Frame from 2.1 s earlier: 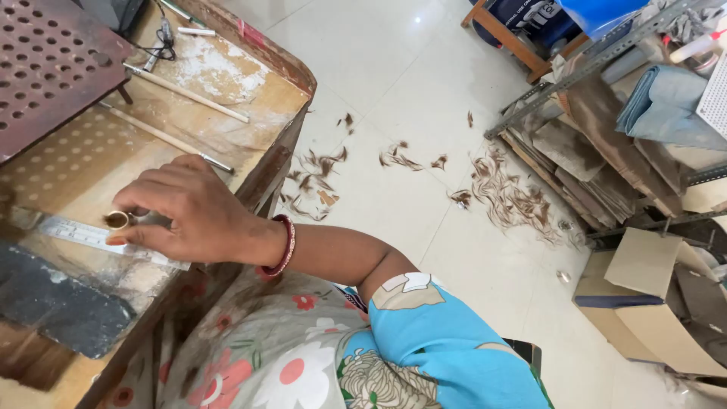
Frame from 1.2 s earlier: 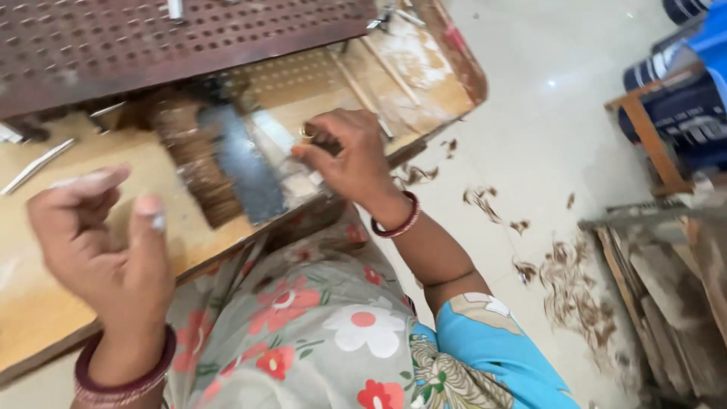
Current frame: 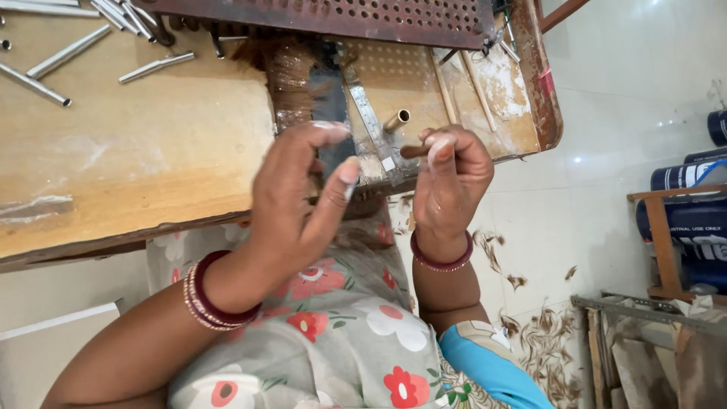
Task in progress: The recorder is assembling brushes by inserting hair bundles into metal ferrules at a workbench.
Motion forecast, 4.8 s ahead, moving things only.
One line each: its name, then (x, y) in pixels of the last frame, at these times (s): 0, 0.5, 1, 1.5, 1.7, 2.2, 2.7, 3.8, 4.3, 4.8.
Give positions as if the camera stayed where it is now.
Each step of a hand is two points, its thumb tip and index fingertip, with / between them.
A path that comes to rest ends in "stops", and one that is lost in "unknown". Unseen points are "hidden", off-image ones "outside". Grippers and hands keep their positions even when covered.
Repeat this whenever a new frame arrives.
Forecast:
small tuft of brown hair: (413, 151) (391, 189) (348, 181) (350, 201) (351, 194) (397, 179) (361, 168) hidden (367, 212) (368, 219)
short silver ferrule: (175, 59) (175, 59) (175, 59) (175, 59) (175, 59) (186, 61) (336, 174) (351, 214) (341, 214) (350, 221)
left hand: (345, 159)/(331, 139) (374, 184)/(371, 194) (326, 177)/(322, 189) (339, 200)/(335, 211) (341, 201)/(336, 201) (165, 69)/(165, 61) (311, 181)/(316, 161) (322, 220)/(332, 198) (326, 222)/(327, 203) (334, 232)/(335, 212)
right hand: (446, 147)/(435, 147) (414, 198)/(407, 177) (379, 210)/(385, 181) (353, 206)/(361, 191) (357, 198)/(365, 189) (409, 181)/(414, 163) (396, 184)/(389, 171) (356, 244)/(366, 191) (383, 269)/(393, 183) (364, 247)/(374, 194)

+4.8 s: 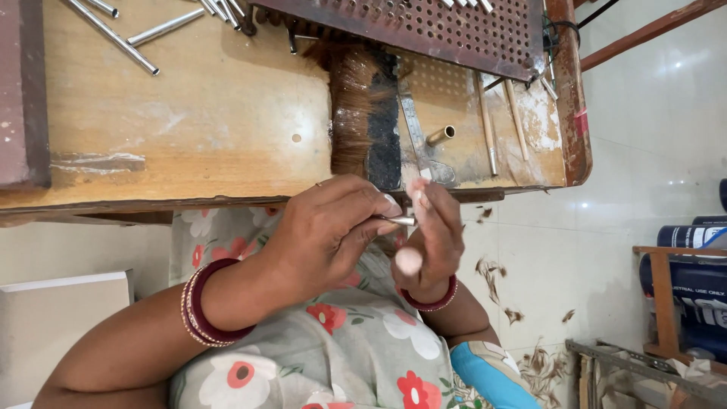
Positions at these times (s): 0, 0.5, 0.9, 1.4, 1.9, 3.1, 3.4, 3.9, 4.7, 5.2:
wooden stick with metal tip: (486, 125) (486, 125) (476, 109) (438, 213) (410, 206) (497, 123) stops
small tuft of brown hair: (415, 222) hidden hidden hidden hidden (369, 207) (373, 209) (391, 196) (376, 215) (265, 142)
short silver ferrule: (399, 220) (387, 186) (335, 153) (326, 141) (339, 156) (385, 225) (386, 227) (393, 218) (382, 227) (370, 254)
left hand: (380, 229)/(387, 211) (380, 197)/(383, 180) (343, 166)/(337, 162) (327, 157)/(330, 151) (348, 173)/(342, 173) (366, 202)/(363, 205) (363, 197)/(364, 204) (386, 225)/(386, 223) (373, 204)/(374, 208) (237, 132)/(253, 150)
right hand: (405, 248)/(421, 200) (400, 208)/(407, 196) (488, 128)/(502, 126) (441, 210)/(455, 203) (411, 205)/(425, 201) (385, 243)/(392, 224) (384, 246)/(388, 225) (381, 254)/(391, 240) (382, 239)/(388, 227) (380, 259)/(383, 254)

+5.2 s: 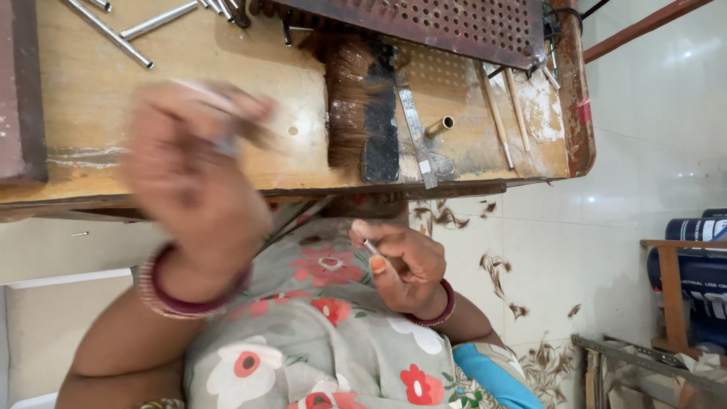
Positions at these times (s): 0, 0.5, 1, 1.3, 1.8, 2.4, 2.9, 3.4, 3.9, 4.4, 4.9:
short brass tube: (440, 126) (440, 126) (440, 126) (440, 126) (440, 126) (453, 126) (451, 127) (449, 128) (458, 138) (457, 137) (447, 129)
small tuft of brown hair: (261, 134) (386, 185) (396, 192) (399, 194) (424, 202) (460, 129) hidden hidden hidden hidden hidden
short silver ferrule: (371, 248) (420, 158) (470, 65) stops
left hand: (231, 124)/(249, 142) (372, 174)/(384, 181) (383, 187)/(382, 197) (398, 199)/(389, 206) (407, 195)/(400, 201) (440, 144)/(454, 86) (435, 149)/(463, 84) (366, 121)/(350, 73) (297, 131)/(310, 62) (281, 98)/(290, 72) (289, 99)/(297, 81)
right hand: (382, 254)/(385, 248) (372, 204)/(402, 180) (404, 203)/(411, 192) (405, 212)/(409, 197) (425, 224)/(444, 172) (481, 123)/(474, 123) (452, 137)/(458, 125) (432, 157)/(476, 108) (434, 135)/(454, 133) (435, 138)/(452, 130) (430, 132)/(451, 133)

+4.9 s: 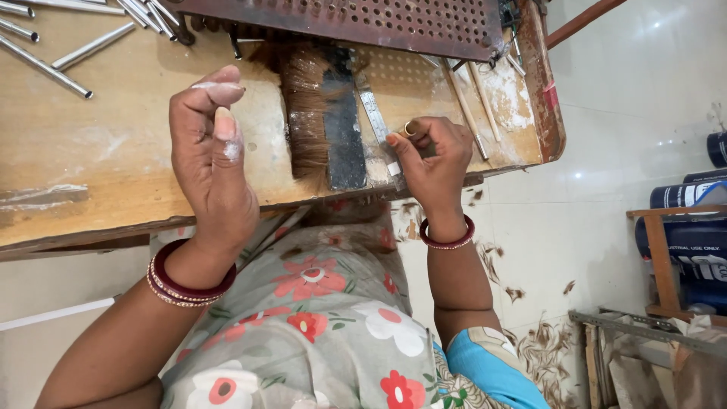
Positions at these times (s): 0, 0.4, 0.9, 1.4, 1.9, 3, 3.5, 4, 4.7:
small tuft of brown hair: hidden hidden (419, 129) (401, 187) (376, 193) (419, 178) (418, 180) (399, 187) (375, 204)
short silver ferrule: hidden hidden hidden hidden hidden hidden hidden (135, 16) (357, 205)
left hand: (226, 123)/(235, 103) (230, 124)/(239, 105) (285, 141)/(280, 116) (385, 182)/(385, 188) (371, 194)/(371, 202) unknown
right hand: (389, 135)/(411, 134) (393, 136)/(414, 127) (429, 124)/(428, 127) (427, 186)/(417, 181) (379, 202)/(388, 191) (431, 188)/(435, 173) (428, 189)/(431, 174) (407, 198)/(413, 181) (397, 206)/(390, 194)

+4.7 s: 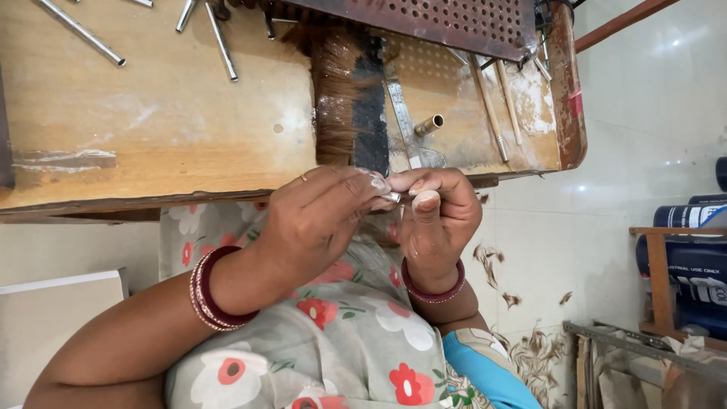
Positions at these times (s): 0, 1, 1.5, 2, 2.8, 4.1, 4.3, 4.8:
wooden stick with metal tip: (490, 109) (490, 109) (490, 109) (490, 109) (409, 207) (456, 113) stops
small tuft of brown hair: (407, 197) (407, 207) (394, 207) hidden hidden hidden hidden (380, 192)
short silver ferrule: (390, 197) (381, 204) (380, 208) (363, 193) (327, 142) (374, 216) (375, 219) (379, 211)
left hand: (366, 204)/(373, 183) (369, 207)/(371, 192) (374, 215)/(368, 200) (368, 208)/(365, 192) (329, 151)/(333, 141) (353, 196)/(352, 194) (349, 193)/(351, 196) (373, 223)/(379, 215)
right hand: (431, 201)/(421, 188) (388, 244)/(405, 186) (399, 278)/(419, 183) (401, 203)/(405, 181) (412, 210)/(422, 203) (379, 232)/(385, 211) (379, 236)/(389, 216) (375, 234)/(389, 225)

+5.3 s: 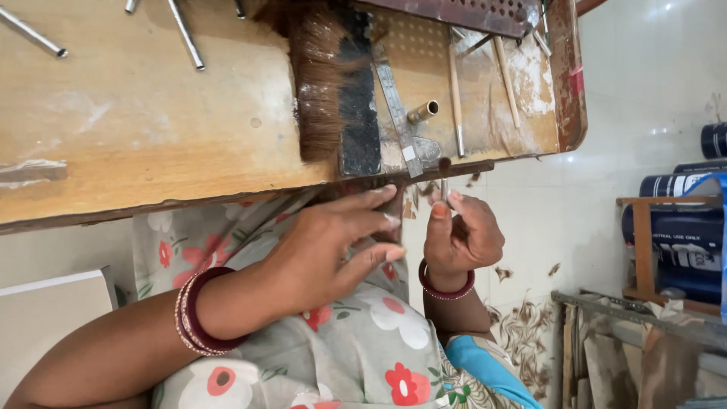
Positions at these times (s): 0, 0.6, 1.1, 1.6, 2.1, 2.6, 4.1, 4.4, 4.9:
small tuft of brown hair: (444, 166) (416, 182) hidden hidden hidden hidden hidden hidden hidden
short silver ferrule: (444, 190) (421, 199) hidden hidden hidden hidden hidden hidden hidden
small tuft of brown hair: hidden hidden hidden hidden hidden hidden (381, 177) (455, 119) hidden
left hand: (392, 248)/(390, 215) (380, 246)/(383, 221) (335, 162)/(329, 122) (315, 166)/(313, 124) (319, 166)/(300, 79) (250, 187)/(252, 72) (376, 184)/(368, 187) (383, 138)/(368, 89) (414, 138)/(447, 76)
right hand: (435, 209)/(449, 199) (427, 209)/(428, 199) (484, 14)/(485, 13) (354, 167)/(370, 134) (355, 152)/(366, 112) (380, 160)/(370, 128) (383, 192)/(385, 171) (476, 128)/(472, 122) (445, 121)/(445, 123)

